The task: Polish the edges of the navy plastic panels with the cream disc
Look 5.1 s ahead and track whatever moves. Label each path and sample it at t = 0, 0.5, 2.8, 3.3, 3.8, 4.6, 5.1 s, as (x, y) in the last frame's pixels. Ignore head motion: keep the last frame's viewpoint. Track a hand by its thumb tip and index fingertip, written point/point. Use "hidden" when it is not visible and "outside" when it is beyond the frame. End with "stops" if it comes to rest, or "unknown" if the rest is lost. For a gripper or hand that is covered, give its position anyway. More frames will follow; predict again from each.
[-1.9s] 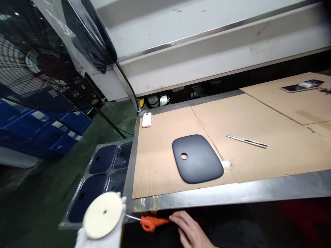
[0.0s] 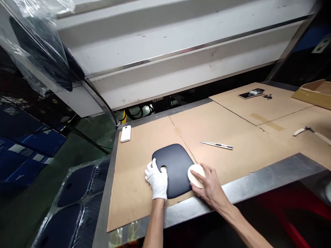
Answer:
cream polishing disc: (197, 175) (197, 178) (210, 164) stops
navy plastic panel: (175, 169) (175, 170) (171, 239) (161, 238) (107, 230) (49, 221) (97, 179)
right hand: (194, 179)/(191, 168) (191, 179)/(189, 169) (212, 202)/(198, 187) (193, 198)/(185, 182) (175, 216)/(173, 195) unknown

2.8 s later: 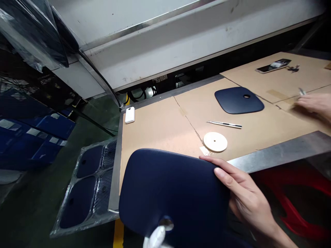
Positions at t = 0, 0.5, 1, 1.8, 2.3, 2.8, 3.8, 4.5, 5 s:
navy plastic panel: (175, 200) (164, 200) (115, 194) (66, 187) (105, 156) (110, 154) stops
right hand: (217, 170)/(202, 158) (197, 168)/(189, 154) (178, 184)/(177, 167) unknown

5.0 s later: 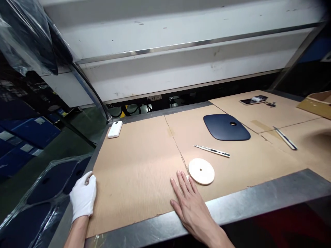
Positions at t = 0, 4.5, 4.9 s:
navy plastic panel: (227, 127) (151, 186) (119, 200)
right hand: (172, 199)/(170, 179) (100, 219)/(81, 202) (121, 177)/(117, 161)

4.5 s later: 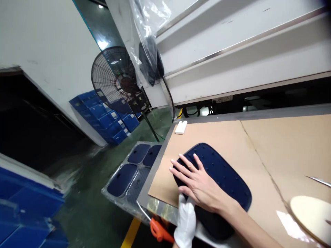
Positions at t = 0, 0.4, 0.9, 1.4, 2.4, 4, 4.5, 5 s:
navy plastic panel: (215, 187) (186, 183) (171, 168) (166, 167) (185, 173) (190, 169) (191, 168) (195, 158)
right hand: (181, 185)/(172, 167) (194, 163)/(191, 149) (193, 168)/(189, 155) (196, 176)/(182, 173) (205, 152)/(199, 150) (208, 154)/(206, 160) (210, 153)/(208, 160) (223, 147)/(215, 149)

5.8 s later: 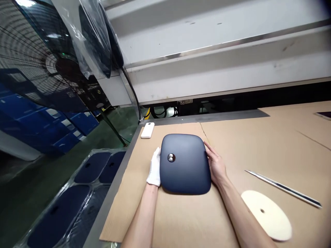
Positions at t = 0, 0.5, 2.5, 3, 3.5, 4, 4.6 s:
cream polishing disc: (265, 214) (265, 214) (263, 216) (202, 167) (200, 183) (209, 169) (204, 167)
navy plastic panel: (185, 163) (185, 162) (189, 172) (187, 169) (192, 181) (193, 180) (193, 178)
left hand: (160, 148)/(167, 146) (164, 149)/(172, 149) (167, 155)/(170, 155) (177, 160)/(178, 151) (181, 169)/(182, 154) (179, 169)/(182, 154) (179, 169)/(178, 152)
right hand: (206, 148)/(203, 142) (209, 147)/(205, 142) (246, 216)/(247, 200) (198, 164)/(201, 161) (191, 161)/(194, 167) (200, 157)/(204, 164) (200, 157)/(203, 163)

